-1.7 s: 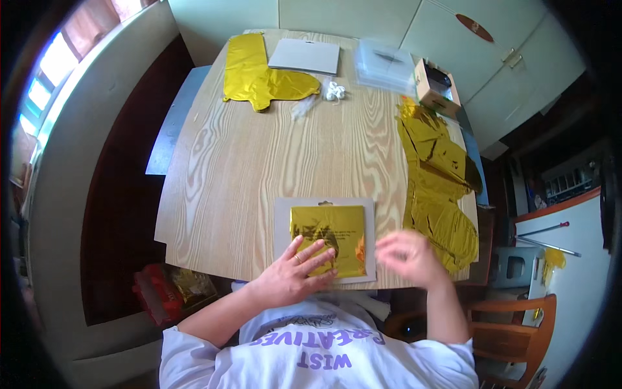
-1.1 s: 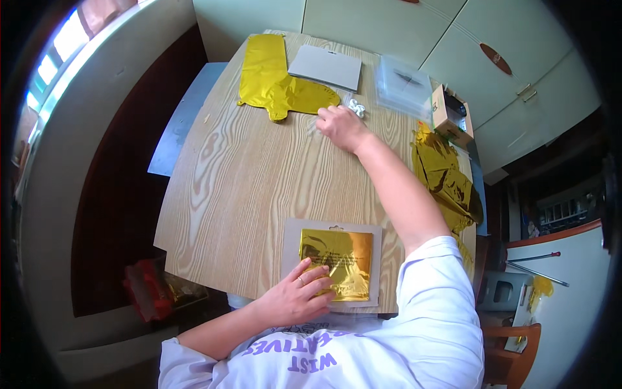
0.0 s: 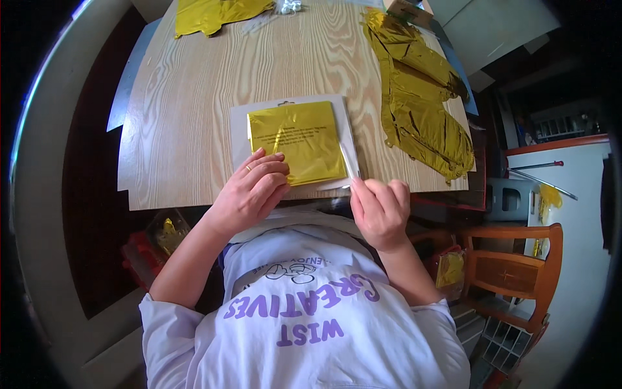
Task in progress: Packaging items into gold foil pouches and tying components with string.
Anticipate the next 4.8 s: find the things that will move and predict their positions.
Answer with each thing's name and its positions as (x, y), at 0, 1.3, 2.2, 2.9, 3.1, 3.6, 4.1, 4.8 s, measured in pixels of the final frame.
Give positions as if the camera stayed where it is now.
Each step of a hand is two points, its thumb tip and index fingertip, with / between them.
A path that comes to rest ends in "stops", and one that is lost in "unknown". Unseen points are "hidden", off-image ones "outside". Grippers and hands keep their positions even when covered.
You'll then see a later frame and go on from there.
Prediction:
clear pouch with folded gold foil and card: (294, 144) (294, 130) (306, 116) (300, 114) (297, 112) (323, 104) (316, 91) (302, 117)
left hand: (283, 187)/(285, 179) (274, 176)/(297, 149) (267, 130)/(286, 117) (266, 118)/(287, 107) (266, 105)/(282, 93) (283, 91)/(284, 84) (278, 98)/(281, 84) (284, 132)/(287, 122)
right hand: (358, 192)/(357, 182) (330, 188)/(330, 180) (279, 172)/(296, 158) (274, 159)/(294, 149) (284, 159)/(301, 155) (313, 159)/(330, 154) (282, 139)/(288, 126) (306, 174)/(300, 158)

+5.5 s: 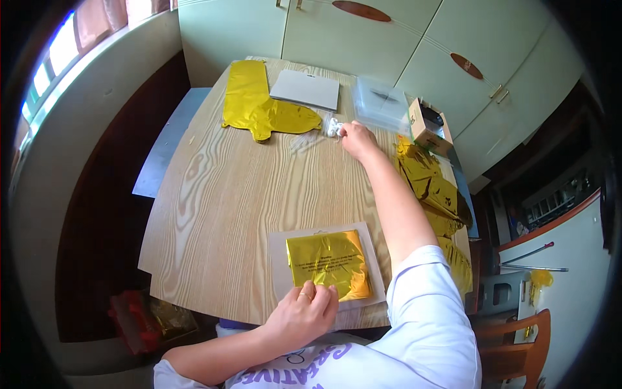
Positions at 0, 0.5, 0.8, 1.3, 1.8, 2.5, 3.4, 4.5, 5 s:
clear pouch with folded gold foil and card: (326, 265) (328, 271) (349, 272) (343, 278) (332, 276) (336, 284) (343, 271) (347, 275) (335, 276)
small white string coil: (341, 131) (390, 262) (374, 340) (343, 305) hidden hidden hidden hidden hidden
left hand: (319, 311)/(329, 289) (307, 300)/(325, 283) (322, 280)/(334, 271) (322, 297)/(337, 283) (317, 326)/(340, 300) (296, 355)/(320, 322) (363, 321)/(377, 317) (364, 334)/(378, 321) (319, 335)/(326, 334)
right hand: (345, 136)/(343, 135) (400, 269)/(401, 265) (385, 343)/(388, 341) (363, 324)/(358, 310) (362, 315)/(358, 294) (374, 335)/(374, 315) (389, 325)/(394, 321) (380, 349)/(390, 346) (380, 327)/(386, 322)

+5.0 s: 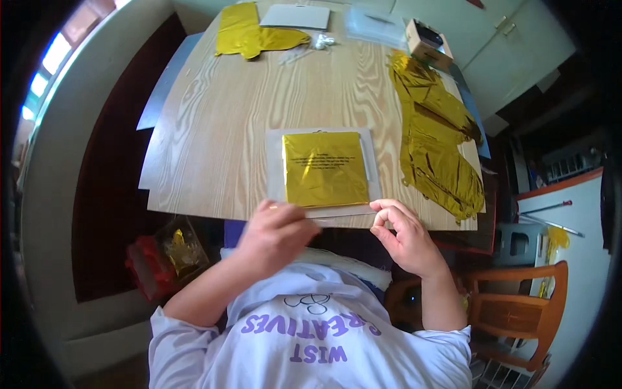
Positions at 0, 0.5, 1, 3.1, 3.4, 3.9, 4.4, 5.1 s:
clear pouch with folded gold foil and card: (324, 169) (324, 169) (324, 169) (327, 174) (325, 173) (319, 195) (353, 192) (379, 212)
left hand: (307, 233)/(312, 230) (158, 239)/(156, 244) (148, 235)/(142, 233) (266, 216)/(260, 201) (347, 256)/(373, 217) (277, 233)/(290, 213) (291, 238)/(294, 215) (323, 213)/(331, 166)
right hand: (376, 229)/(382, 223) (383, 227)/(389, 227) (378, 232)/(386, 228) (373, 213)/(389, 195) (371, 213)/(385, 194) (384, 237)/(397, 223) (422, 202)/(427, 174) (446, 242)/(449, 205)

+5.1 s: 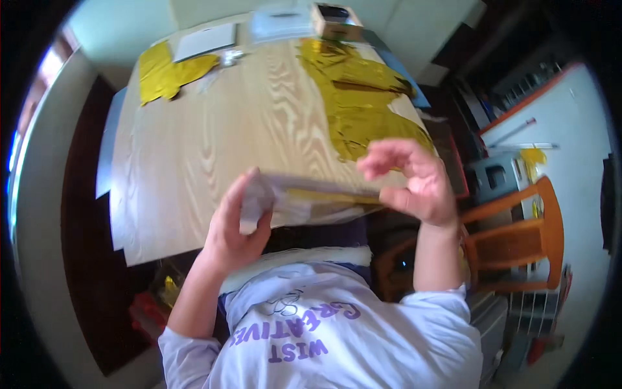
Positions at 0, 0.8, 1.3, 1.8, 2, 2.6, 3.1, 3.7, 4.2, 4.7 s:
length of white string: hidden hidden hidden hidden hidden (282, 252) (267, 257) (234, 271) (247, 260) (219, 246)
left hand: (266, 217)/(252, 173) (262, 273)/(265, 257) (233, 270)/(229, 258) (249, 269)/(248, 263) (258, 268)/(257, 264) (269, 261)/(269, 256) (264, 268)/(265, 263) (221, 247)/(224, 245) (248, 291)/(250, 290) (237, 267)/(242, 265)
right hand: (385, 201)/(373, 164) (442, 169)/(439, 165) (433, 166)/(435, 164) (300, 254)/(302, 251) (295, 261)/(296, 258) (294, 249)/(295, 246) (273, 255)/(254, 253) (249, 297)/(251, 293) (243, 255)/(252, 256) (242, 277)/(255, 276)

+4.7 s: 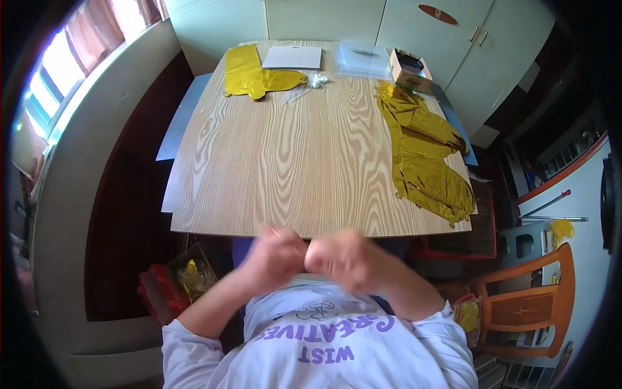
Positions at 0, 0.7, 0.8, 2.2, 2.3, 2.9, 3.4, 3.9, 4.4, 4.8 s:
length of white string: (293, 232) (265, 202) (253, 192) (297, 258) (300, 263) (336, 264) (307, 210) (293, 209) (326, 232) (308, 225)
left hand: (297, 257)/(303, 257) (255, 207)/(267, 204) (248, 198)/(257, 193) (282, 251)/(285, 249) (297, 259)/(299, 259) (317, 259)/(324, 255) (303, 220)/(310, 221) (301, 222)/(308, 220) (311, 234)/(316, 232) (306, 229)/(314, 224)
right hand: (308, 262)/(315, 267) (308, 267)/(314, 267) (317, 279)/(323, 276) (311, 270)/(311, 264) (320, 257)/(322, 254) (332, 244)/(338, 247) (314, 262)/(321, 264) (316, 240)/(324, 238) (323, 212)/(331, 216) (315, 220)/(321, 223)

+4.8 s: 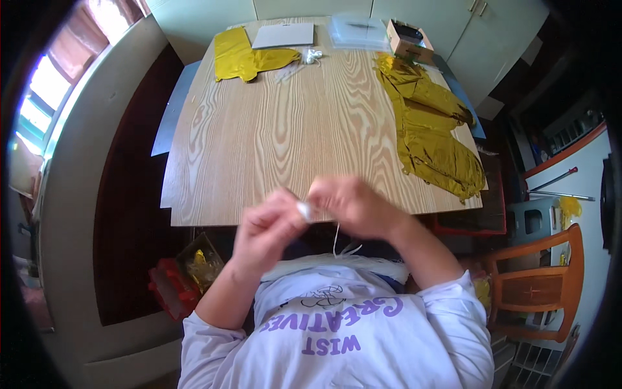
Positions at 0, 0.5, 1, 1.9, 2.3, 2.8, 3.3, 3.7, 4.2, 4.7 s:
length of white string: (305, 211) (332, 223) (311, 196) (330, 209) (320, 204) (321, 178) (323, 84) (319, 58) stops
crinkled gold foil balloon: (428, 126) (428, 126) (428, 126) (428, 126) (428, 126) (428, 126) (428, 126) (428, 126) (427, 132) (438, 134)
left hand: (303, 216)/(311, 210) (313, 217)/(323, 216) (305, 203)/(315, 201) (327, 216)/(329, 211) (316, 212)/(322, 213) (305, 186)/(319, 189) (269, 141)/(277, 126) (263, 154)/(266, 141) (373, 111)/(376, 100) (398, 124)/(394, 99)
right hand: (312, 205)/(320, 208) (321, 211)/(327, 212) (319, 221)/(330, 219) (330, 203)/(345, 204) (355, 188)/(354, 182) (334, 193)/(325, 181) (330, 90)/(329, 89) (326, 61)/(326, 62) (454, 111)/(464, 104) (454, 144)/(461, 142)

